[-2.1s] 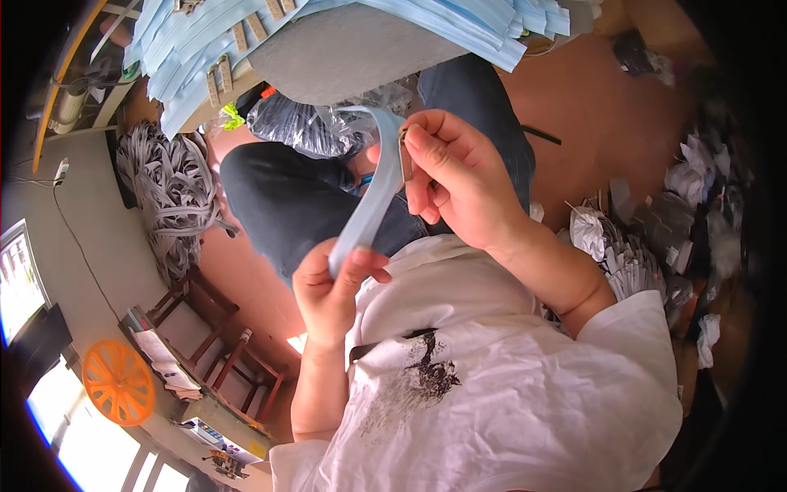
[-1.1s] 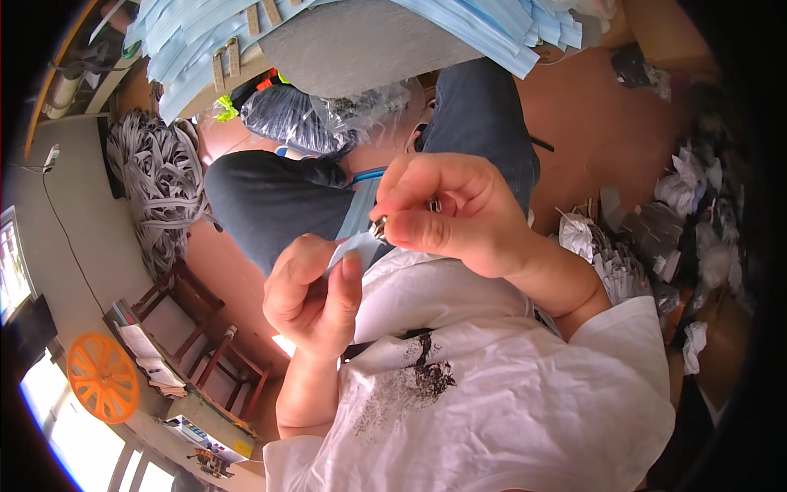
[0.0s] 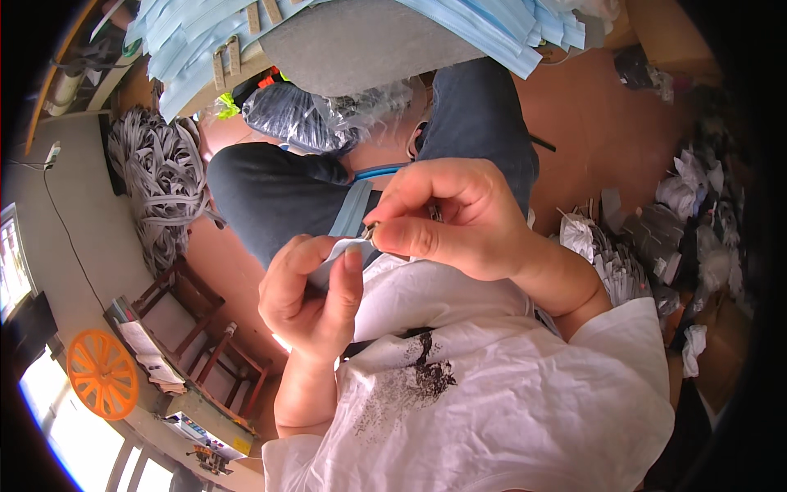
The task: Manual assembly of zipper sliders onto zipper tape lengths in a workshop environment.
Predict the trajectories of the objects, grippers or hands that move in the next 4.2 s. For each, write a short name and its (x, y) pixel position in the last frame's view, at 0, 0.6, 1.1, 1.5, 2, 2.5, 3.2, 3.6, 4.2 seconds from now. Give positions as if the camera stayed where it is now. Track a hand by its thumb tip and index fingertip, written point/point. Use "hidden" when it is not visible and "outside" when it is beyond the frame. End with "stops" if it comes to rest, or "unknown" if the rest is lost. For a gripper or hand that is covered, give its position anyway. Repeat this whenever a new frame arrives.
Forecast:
light blue zipper tape: (349, 216) (349, 219) (351, 211) (356, 199) (349, 212) (378, 201) (368, 210) (364, 205) (358, 188)
metal zipper slider with pull tab: (370, 230) (372, 232) (367, 232) (349, 231) (352, 253) (343, 269) (351, 272) (338, 278) (334, 238)
left hand: (352, 248)/(336, 247) (357, 248)/(347, 243) (343, 250)/(345, 240) (324, 246)/(335, 224) (334, 246)/(334, 238) (317, 258)/(338, 250) (326, 268)/(335, 254) (319, 263)/(336, 254) (308, 226)/(335, 221)
right hand: (385, 244)/(380, 229) (384, 246)/(381, 228) (376, 251)/(376, 230) (370, 245)/(362, 218) (363, 270)/(383, 247) (362, 289)/(381, 273) (367, 289)/(391, 260) (361, 296)/(382, 271) (361, 251)/(367, 234)

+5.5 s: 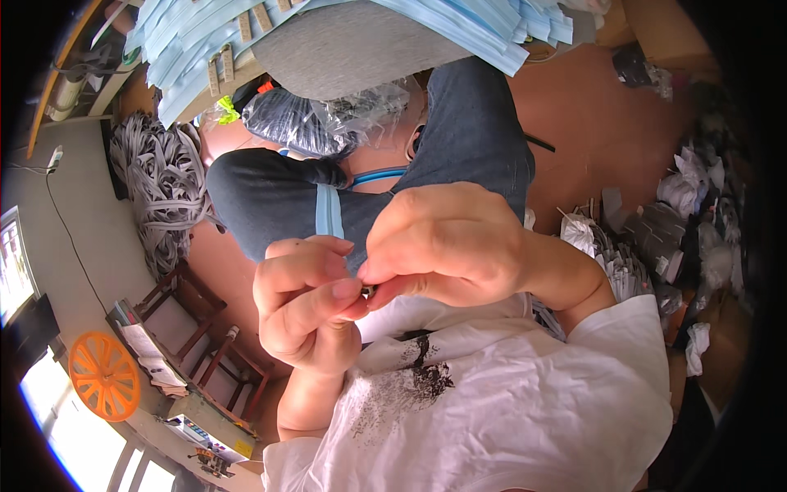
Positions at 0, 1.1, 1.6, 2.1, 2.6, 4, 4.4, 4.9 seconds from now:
light blue zipper tape: (328, 216) (350, 209) (357, 215) (354, 220) (358, 222) (357, 205) (353, 209) (371, 212)
metal zipper slider with pull tab: (368, 290) (356, 259) (371, 269) (392, 269) (391, 277) (370, 256) (379, 262) (382, 266)
left hand: (360, 311)/(356, 281) (346, 254)/(336, 243) (359, 266)/(349, 257) (379, 272)/(357, 267) (380, 270)/(363, 268) (348, 254)/(347, 241) (364, 267)/(354, 258) (348, 267)/(331, 235)
right hand: (374, 306)/(372, 272) (371, 277)/(366, 242) (380, 288)/(382, 252) (396, 290)/(399, 252) (393, 291)/(390, 256) (385, 272)/(384, 217) (391, 290)/(376, 225) (393, 277)/(396, 254)

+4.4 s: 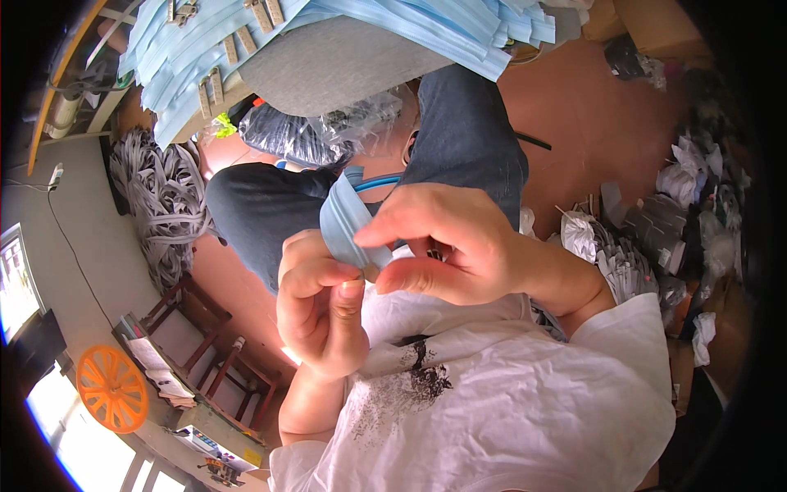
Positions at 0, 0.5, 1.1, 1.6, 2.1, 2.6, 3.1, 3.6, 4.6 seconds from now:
light blue zipper tape: (343, 221) (360, 224) (361, 231) (360, 198) (341, 191) (334, 221) (363, 229) (373, 244) (392, 261)
metal zipper slider with pull tab: (370, 272) (372, 276) (374, 272) (369, 255) (364, 253) (358, 251) hidden hidden hidden
left hand: (356, 277)/(346, 269) (340, 279)/(323, 248) (348, 271)/(366, 279) (345, 237)/(365, 239) (336, 233)/(356, 238) (333, 262)/(351, 263) (351, 275)/(366, 275) (380, 298)/(385, 313) (375, 323)/(394, 349)
right hand: (383, 299)/(365, 237) (384, 286)/(385, 265) (386, 290)/(406, 244) (378, 250)/(385, 232) (365, 237)/(378, 222) (372, 260)/(385, 230) (385, 270)/(403, 282) (395, 291)/(408, 312) (408, 328)/(440, 345)

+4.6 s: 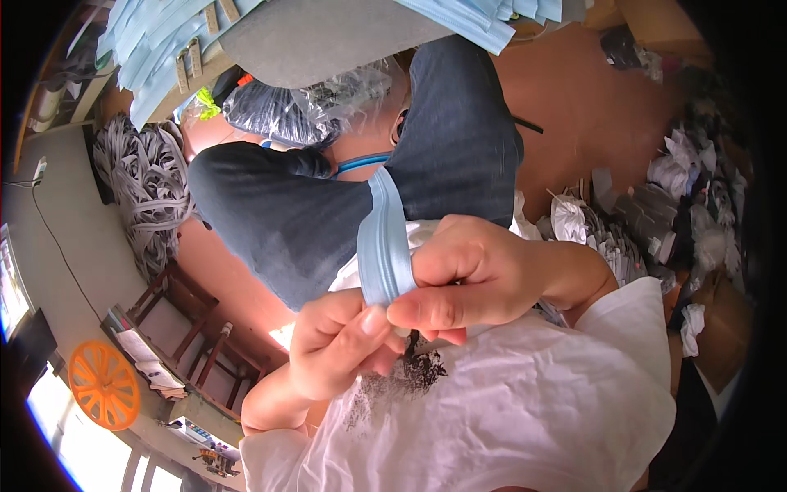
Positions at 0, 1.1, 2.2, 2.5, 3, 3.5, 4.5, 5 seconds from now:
light blue zipper tape: (385, 244) (368, 263) (377, 245) (373, 236) (366, 243) (336, 237) (341, 224) (346, 218)
metal zipper slider with pull tab: hidden hidden (393, 323) (386, 318) (369, 309) (353, 301) (358, 280) (353, 273)
left hand: (368, 310)/(388, 338) (360, 349)/(398, 370) (372, 341)/(328, 283) (404, 334)/(362, 278) (396, 324)/(375, 313) (359, 324)/(333, 301) (353, 291)/(335, 281) (346, 283)/(330, 269)
right hand: (405, 317)/(437, 333) (410, 367)/(416, 378) (414, 319)/(432, 317) (405, 313)/(419, 310) (401, 318)/(424, 302) (382, 318)/(360, 269) (374, 277)/(363, 260) (371, 276)/(357, 253)

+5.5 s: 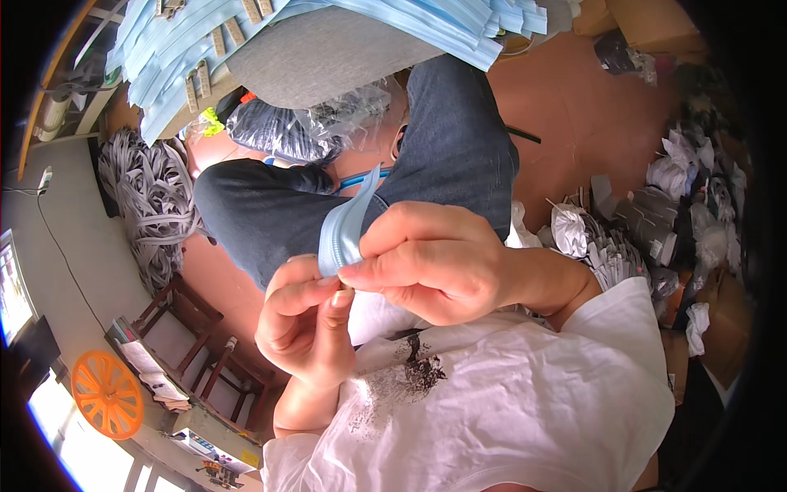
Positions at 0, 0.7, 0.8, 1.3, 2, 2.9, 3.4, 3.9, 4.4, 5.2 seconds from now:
light blue zipper tape: (341, 232) (340, 230) (338, 229) (327, 215) (354, 211) (371, 237) (376, 231) (349, 224) (375, 244) (361, 280)
metal zipper slider with pull tab: (344, 284) (335, 265) (333, 261) (346, 245) (343, 263) (343, 301) (337, 299) (339, 273) (357, 318) (344, 254)
bunch of spare metal sliders: hidden hidden hidden (421, 228) (429, 247) hidden hidden hidden hidden (424, 239)
left hand: (348, 288)/(331, 287) (335, 269)/(320, 271) (331, 263)/(318, 264) (338, 258)/(309, 239) (326, 263)/(318, 251) (341, 301)/(329, 282) (335, 297)/(325, 284) (339, 275)/(325, 264) (360, 325)/(351, 304) (333, 273)/(332, 260)
right hand: (372, 280)/(356, 274) (364, 266)/(357, 264) (361, 262)/(355, 260) (364, 240)/(356, 229) (371, 261)/(351, 243) (374, 288)/(362, 278) (381, 294)/(377, 275) (383, 267)/(373, 260) (379, 300)/(393, 293) (362, 259)/(363, 248)

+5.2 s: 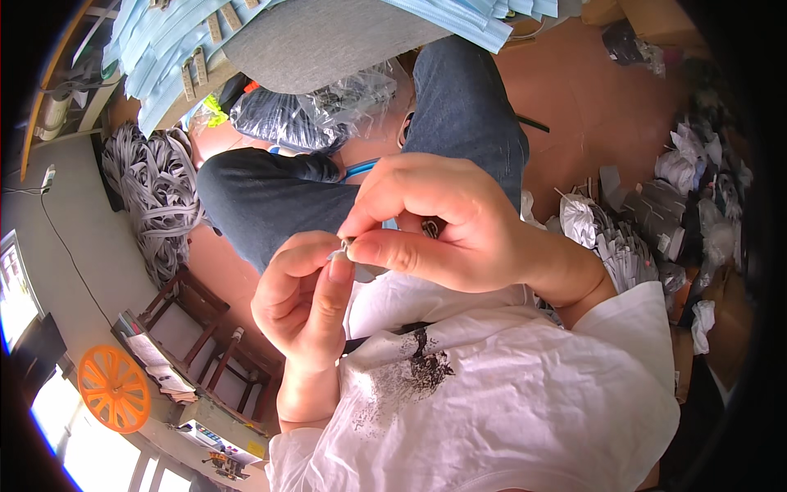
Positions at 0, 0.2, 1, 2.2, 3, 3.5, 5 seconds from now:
light blue zipper tape: (366, 271) (368, 268) (351, 216) (353, 218) (350, 211) (332, 215) (354, 220)
metal zipper slider with pull tab: (348, 244) (351, 240) (373, 243) (376, 255) (389, 250) (391, 250) hidden
bunch of spare metal sliders: (432, 228) (426, 226) (448, 213) hidden hidden hidden hidden
left hand: (337, 264)/(336, 250) (338, 260)/(336, 248) (355, 258)/(348, 256) (344, 262)/(347, 253) (369, 260)/(367, 252) (359, 267)/(370, 243) (343, 249)/(340, 224)
right hand: (367, 249)/(368, 237) (365, 245)/(370, 233) (387, 250)/(395, 236) (392, 267)/(393, 239) (413, 255)/(404, 242) (411, 260)/(410, 241) (409, 218)/(388, 200)

